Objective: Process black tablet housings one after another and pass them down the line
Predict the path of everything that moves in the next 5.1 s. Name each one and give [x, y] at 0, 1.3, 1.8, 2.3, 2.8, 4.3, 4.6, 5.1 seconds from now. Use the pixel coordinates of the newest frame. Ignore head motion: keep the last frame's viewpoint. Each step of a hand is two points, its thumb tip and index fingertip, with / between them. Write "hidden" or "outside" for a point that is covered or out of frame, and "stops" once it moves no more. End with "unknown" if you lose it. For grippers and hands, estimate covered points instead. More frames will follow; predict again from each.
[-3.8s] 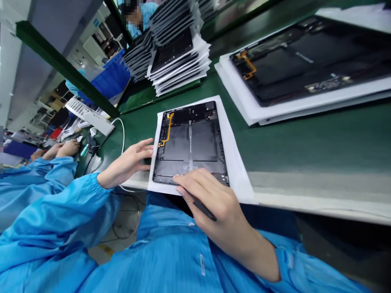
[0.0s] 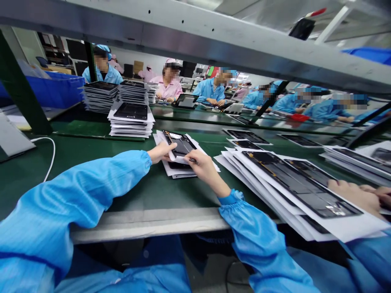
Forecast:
black tablet housing on white sheet: [181, 146] [138, 187] stops
black tweezers: [191, 160] [133, 242] [118, 229] [116, 228] [110, 245] hidden hidden hidden
left hand: [182, 144]/[180, 148] [103, 222]/[103, 226] [100, 213]/[105, 209] [101, 210]/[104, 211] [97, 213]/[101, 214] [103, 225]/[113, 197] [104, 224]/[115, 200] [106, 223]/[115, 201]
right hand: [182, 157]/[183, 158] [125, 231]/[111, 225] [121, 214]/[111, 224] [119, 214]/[109, 217] [111, 225]/[105, 217] [116, 216]/[103, 214] [116, 216]/[101, 216] [105, 221]/[108, 222]

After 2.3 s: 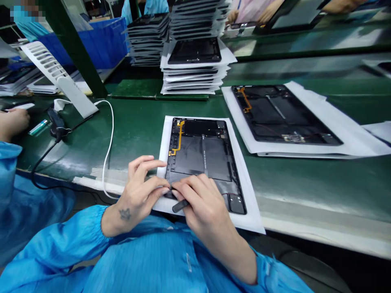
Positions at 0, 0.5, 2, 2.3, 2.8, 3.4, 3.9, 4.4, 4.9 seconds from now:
black tweezers: [181, 205] [176, 220] hidden hidden hidden hidden [222, 234] [203, 235] [206, 200]
left hand: [163, 183]/[167, 184] [159, 185]/[163, 186] [166, 198]/[174, 170] [167, 197]/[176, 174] [168, 196]/[176, 175] [163, 197]/[170, 174] [153, 195]/[167, 188] [155, 194]/[168, 186] [162, 200]/[175, 186]
right hand: [183, 191]/[172, 192] [175, 200]/[166, 189] [179, 191]/[165, 187] [179, 192]/[163, 188] [169, 196]/[169, 195] [183, 194]/[168, 188] [204, 229]/[185, 209] [191, 214]/[177, 201] [189, 192]/[177, 191]

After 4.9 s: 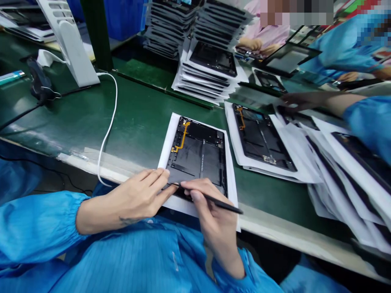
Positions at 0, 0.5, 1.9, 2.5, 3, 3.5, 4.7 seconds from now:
black tablet housing on white sheet: [199, 159] [199, 159] [199, 159] [204, 160] [258, 41] hidden [220, 49]
black tablet housing on white sheet: [263, 138] [263, 138] [263, 138] [263, 138] [263, 138] [263, 138] [261, 123]
black tweezers: [211, 199] [198, 202] [213, 242] [250, 228] [237, 204] [260, 208] [284, 154]
left hand: [162, 193]/[176, 181] [159, 194]/[171, 185] [173, 190]/[180, 190] [188, 143]/[179, 128] outside unknown
right hand: [193, 190]/[182, 188] [180, 189]/[171, 190] [195, 214]/[184, 207] [226, 206]/[217, 199] [234, 204]/[229, 195] [254, 199]/[248, 191] [283, 150]/[275, 155]

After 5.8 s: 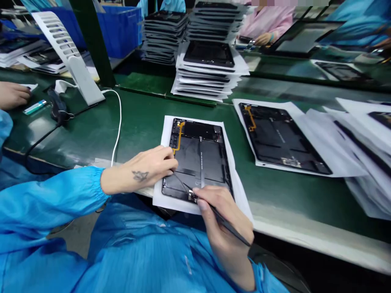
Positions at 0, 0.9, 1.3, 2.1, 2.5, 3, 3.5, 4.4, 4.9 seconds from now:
black tweezers: [217, 215] [213, 212] [226, 222] [183, 201] [182, 212] [173, 217] [173, 220] [198, 184] [210, 167]
left hand: [171, 170]/[172, 172] [176, 172]/[173, 177] [175, 174]/[179, 173] [172, 179]/[175, 180] [168, 178]/[168, 183] [160, 187]/[164, 185] [149, 193]/[163, 184] [158, 197]/[165, 190] [180, 72]/[177, 67]
right hand: [200, 200]/[192, 195] [199, 198]/[191, 193] [210, 201]/[195, 190] [183, 184]/[176, 193] [182, 190]/[171, 181] [183, 194]/[168, 187] [181, 199]/[166, 188] [167, 194]/[168, 188] [208, 157]/[201, 162]

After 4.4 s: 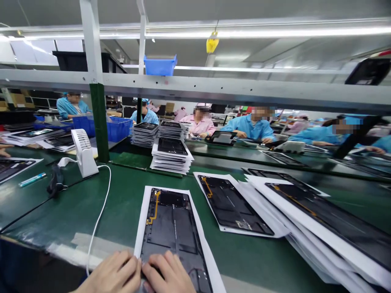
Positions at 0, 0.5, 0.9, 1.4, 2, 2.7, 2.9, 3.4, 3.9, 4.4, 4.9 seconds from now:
black tablet housing on white sheet: [172, 146] [172, 146] [172, 146] [178, 143] [212, 165] [218, 155] [199, 139] [174, 143] [172, 146] stops
black tweezers: [169, 252] [177, 232] [178, 238] [183, 233] [212, 199] [205, 204] [206, 205] [207, 200] [204, 203] [207, 204] outside
left hand: [132, 271]/[140, 265] [154, 157]/[152, 154] [163, 141]/[159, 139] [170, 137]/[167, 138] [188, 152]/[185, 154] [196, 136]/[202, 132] [187, 129]/[185, 128] [167, 139]/[163, 135] [170, 152]/[169, 148] [158, 163]/[160, 162] [121, 249]/[127, 252]
right hand: [143, 275]/[144, 266] [174, 222]/[171, 228] [175, 226]/[173, 232] [178, 218]/[172, 221] [213, 184]/[202, 192] [204, 185]/[190, 194] [203, 185]/[188, 191] [200, 187]/[186, 194] [197, 187]/[183, 192] [210, 183]/[191, 190] [167, 283]/[157, 271]

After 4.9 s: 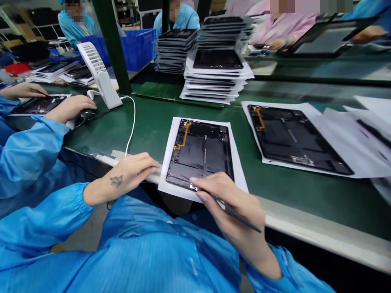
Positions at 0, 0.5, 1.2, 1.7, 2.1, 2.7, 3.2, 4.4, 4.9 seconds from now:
black tweezers: [227, 209] hidden hidden hidden hidden hidden [224, 197] [200, 177] [198, 183]
left hand: [153, 166]/[159, 169] [168, 181]/[179, 161] [170, 180]/[179, 163] [170, 178]/[178, 165] [169, 179]/[178, 166] [163, 179]/[172, 163] [157, 175]/[169, 174] [170, 181]/[180, 176] [160, 178]/[171, 175]
right hand: [198, 193]/[188, 184] [192, 189]/[186, 156] [184, 181]/[173, 176] [179, 180]/[173, 178] [175, 179]/[174, 179] [195, 177]/[179, 169] [212, 190]/[189, 187] [185, 171]/[177, 174] [182, 177]/[173, 176]

